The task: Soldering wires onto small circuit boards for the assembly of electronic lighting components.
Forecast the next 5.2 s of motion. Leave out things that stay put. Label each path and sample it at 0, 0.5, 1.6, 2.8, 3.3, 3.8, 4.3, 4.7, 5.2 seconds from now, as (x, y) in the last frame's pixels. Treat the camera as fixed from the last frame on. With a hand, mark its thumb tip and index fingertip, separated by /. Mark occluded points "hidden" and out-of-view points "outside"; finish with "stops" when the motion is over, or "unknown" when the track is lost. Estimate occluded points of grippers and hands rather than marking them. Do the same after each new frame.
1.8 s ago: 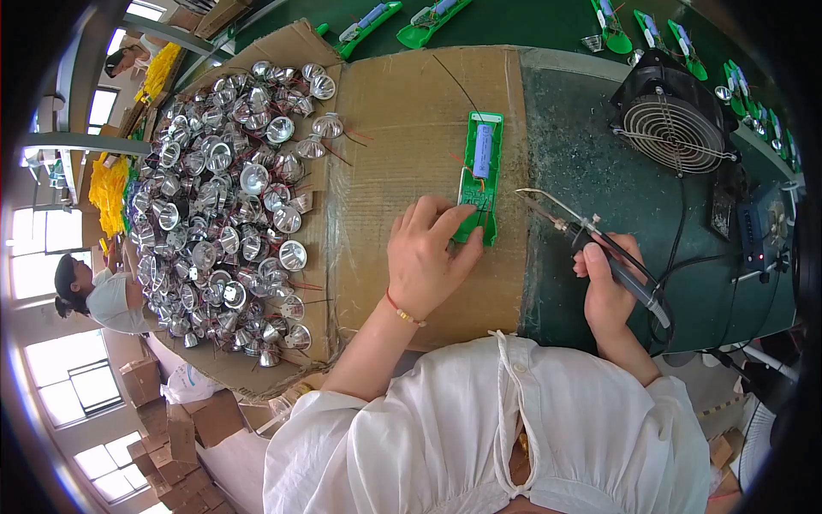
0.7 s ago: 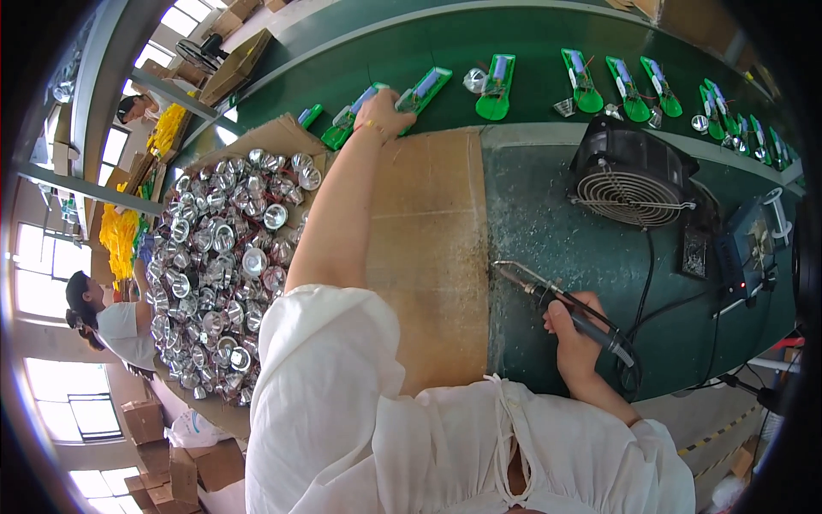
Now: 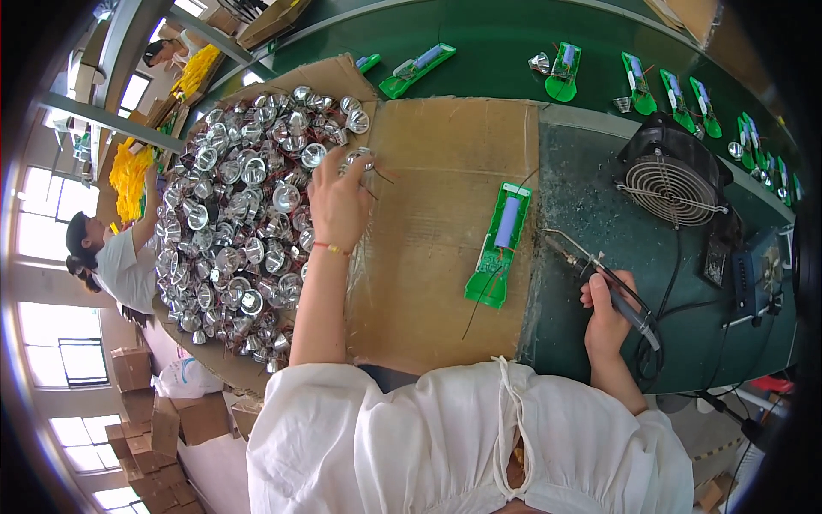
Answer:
soldering iron: (616, 298) (613, 310) (579, 332) (593, 325) (592, 323) (584, 331) (579, 322) (587, 322) (623, 316)
silver reflector cup with wires: (358, 161) (426, 252) hidden hidden (550, 97) stops
left hand: (363, 179)/(364, 161) (426, 223)/(427, 226) (481, 279)/(474, 277) (472, 264)/(465, 262) (418, 325)/(417, 316) (479, 277)/(472, 279) (478, 275)/(469, 278) (476, 275)/(469, 277) (465, 277)/(463, 272)
right hand: (596, 273)/(598, 272) (592, 285)/(596, 283) (547, 316)/(558, 309) (568, 302)/(576, 298) (568, 302)/(576, 298) (556, 310)/(565, 305) (549, 302)/(555, 297) (560, 303)/(567, 297) (607, 297)/(612, 291)

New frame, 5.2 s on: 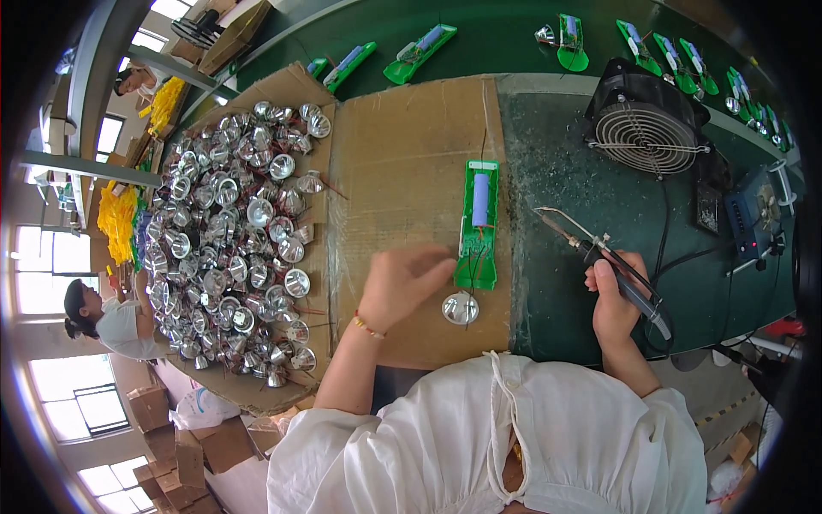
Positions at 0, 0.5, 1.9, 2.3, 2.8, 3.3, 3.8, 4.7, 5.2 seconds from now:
soldering iron: (619, 279) (607, 274) (591, 263) (587, 260) (588, 263) (617, 263) (597, 280) (559, 265) (568, 269)
green lamp housing with battery: (420, 53) (431, 43) (444, 212) stops
silver reflector cup with wires: hidden hidden hidden hidden (361, 205) (362, 197) (427, 287) hidden hidden
left hand: (448, 260)/(445, 255) (417, 61)/(395, 41) (299, 183)/(290, 188) (293, 179)/(285, 178) (356, 192)/(356, 183) (378, 239)/(377, 197) (431, 245)/(429, 247) (444, 239)/(441, 247) (444, 237)/(442, 247)
right hand: (599, 261)/(604, 255) (578, 252)/(584, 248) (562, 238)/(564, 243) (560, 239)/(560, 241) (562, 246)/(566, 246) (593, 240)/(595, 241) (565, 263)/(573, 255) (517, 251)/(525, 245) (529, 250)/(538, 244)

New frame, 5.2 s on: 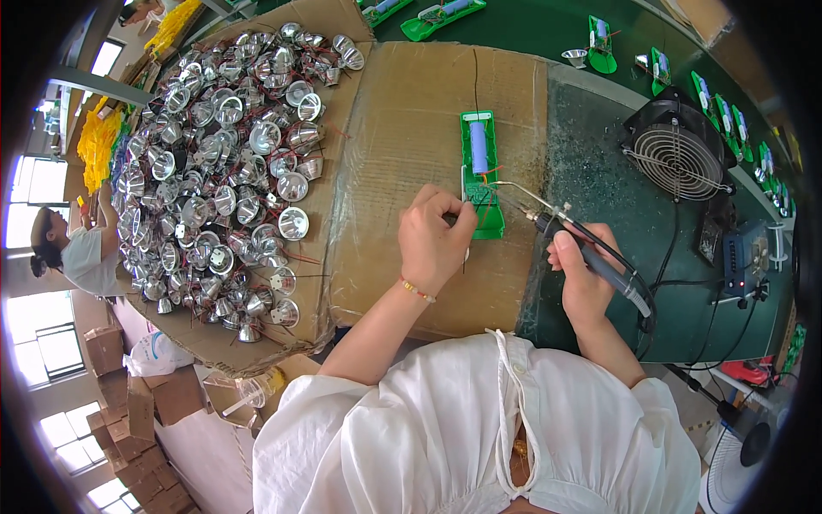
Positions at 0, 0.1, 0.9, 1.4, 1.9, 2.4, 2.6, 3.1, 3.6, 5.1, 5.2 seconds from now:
soldering iron: (593, 260) (596, 260) (587, 266) (581, 262) (605, 270) (618, 265) (623, 263) stops
green lamp housing with battery: (480, 175) (480, 175) (480, 175) (480, 175) (480, 175) (491, 142) (544, 43) (575, 28) stops
green lamp housing with battery: (442, 15) (442, 15) (442, 15) (442, 15) (442, 15) (442, 15) (442, 15) (483, 46) (472, 181) stops
silver reflector cup with wires: hidden hidden hidden hidden hidden (466, 229) (519, 94) (526, 39) stops
left hand: (467, 203)/(462, 212) (467, 203)/(462, 212) (465, 208)/(462, 206) (470, 208)/(462, 209) (468, 210)/(461, 211) (454, 187)/(446, 189) (513, 68)/(503, 67) (470, 77)/(470, 42) (303, 131)/(259, 121) (411, 213)/(406, 207) (412, 209)/(408, 203)
right hand: (560, 233)/(566, 229) (563, 234)/(570, 230) (554, 243)/(562, 241) (545, 238)/(554, 240) (576, 246)/(583, 238) (596, 241)/(600, 239) (603, 237)/(605, 239) (602, 233)/(604, 234) (611, 229)/(608, 228) (612, 236)/(611, 236) (611, 236)/(610, 237)

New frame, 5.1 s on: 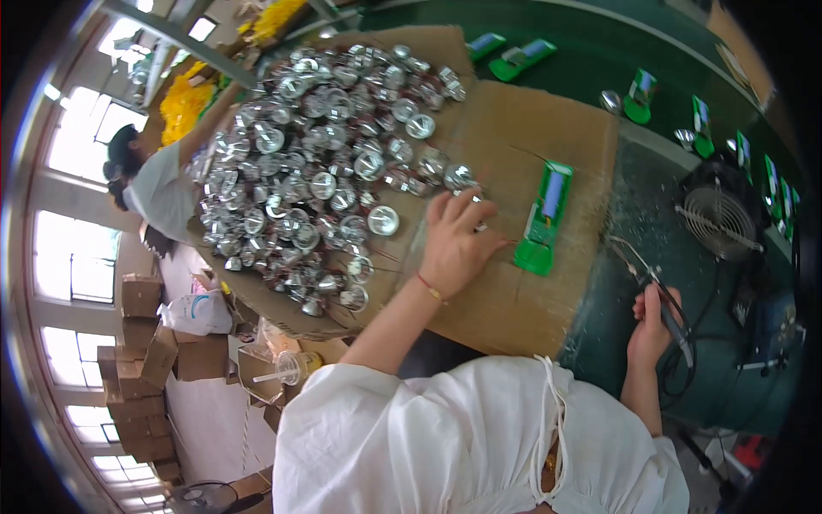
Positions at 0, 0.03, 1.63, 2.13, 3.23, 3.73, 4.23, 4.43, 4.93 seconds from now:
soldering iron: (665, 312) (666, 311) (622, 308) (618, 299) (625, 308) (618, 306) (632, 310) (634, 310) (664, 326)
green lamp housing with battery: (545, 217) (545, 217) (545, 217) (545, 217) (545, 217) (545, 217) (545, 217) (545, 217) (578, 178)
silver reflector cup with wires: (460, 179) (460, 179) (460, 179) (460, 179) (460, 179) (460, 179) (460, 179) (499, 191) (495, 172)
left hand: (492, 232)/(489, 225) (494, 228)/(492, 222) (528, 241)/(520, 246) (529, 238)/(521, 244) (525, 232)/(519, 238) (537, 247)/(528, 246) (536, 247)/(528, 249) (535, 244)/(527, 243) (565, 205)/(558, 205)
right hand: (658, 286)/(657, 287) (656, 286)/(656, 288) (595, 282)/(603, 283) (589, 273)/(596, 275) (600, 283)/(607, 281) (594, 282)/(602, 283) (610, 285)/(617, 281) (614, 285)/(621, 281) (650, 298)/(653, 297)

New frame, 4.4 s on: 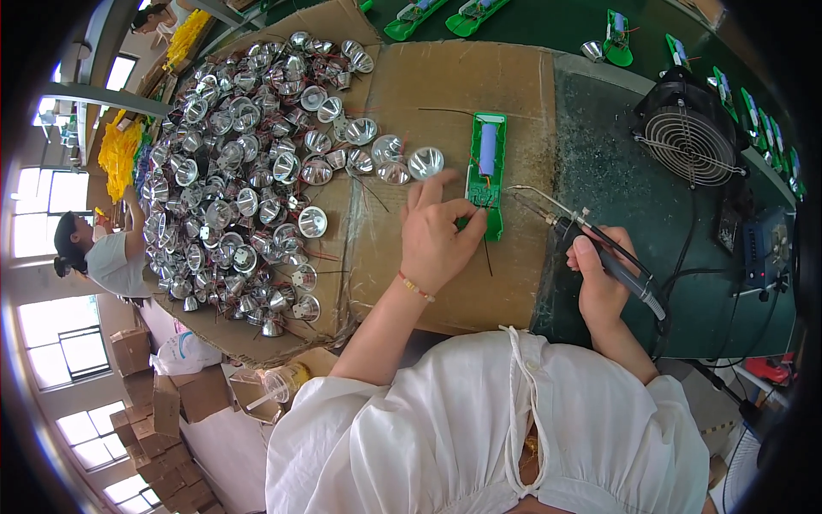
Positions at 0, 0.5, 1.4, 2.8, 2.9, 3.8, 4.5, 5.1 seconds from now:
soldering iron: (608, 262) (645, 271) (640, 258) (608, 280) (605, 278) (614, 281) (620, 280) (604, 275)
green lamp housing with battery: (484, 175) (518, 122) (632, 37) stops
green lamp housing with battery: (475, 15) (475, 15) (511, 164) (512, 182) stops
silver reflector cup with wires: (425, 162) (416, 141) (416, 141) (459, 232) (464, 233) (466, 228) (550, 24) (550, 24)
left hand: (480, 209)/(471, 210) (505, 158)/(497, 160) (509, 195)/(495, 140) (484, 217)/(474, 220) (486, 222)/(477, 224) (490, 222)/(479, 225) (446, 246)/(437, 218) (489, 213)/(479, 217)
right hand: (580, 239)/(587, 231) (624, 243)/(627, 240) (622, 233)/(623, 231) (575, 256)/(585, 250) (572, 253)/(580, 249) (585, 253)/(592, 249) (593, 252)/(598, 247) (567, 246)/(576, 245)

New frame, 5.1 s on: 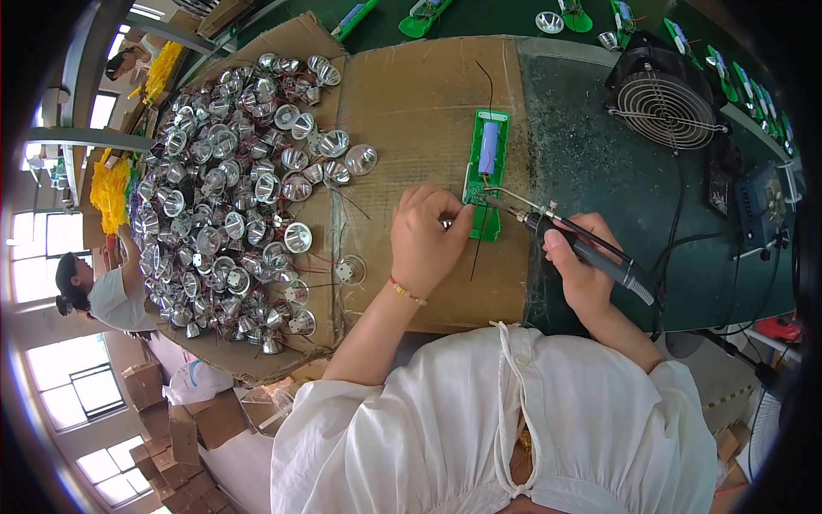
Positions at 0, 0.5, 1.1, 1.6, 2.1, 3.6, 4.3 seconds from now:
soldering iron: (591, 254) (594, 251) (629, 247) (613, 248) (626, 239) (592, 267) (591, 256)
green lamp housing with battery: (425, 15) (425, 15) (425, 15) outside (486, 140) (488, 173) (488, 173)
silver reflector cup with wires: (361, 159) (361, 159) (361, 159) (361, 159) (361, 159) (474, 250) (474, 250)
left hand: (467, 208)/(457, 213) (467, 205)/(458, 213) (461, 210)/(450, 209) (452, 15)/(434, 2) (497, 209)/(479, 177) (476, 216)/(470, 221) (473, 215)/(468, 223)
right hand: (549, 231)/(559, 228) (558, 226)/(565, 225) (601, 222)/(606, 219) (581, 223)/(589, 223) (598, 212)/(602, 211) (554, 243)/(565, 237) (555, 235)/(563, 229)

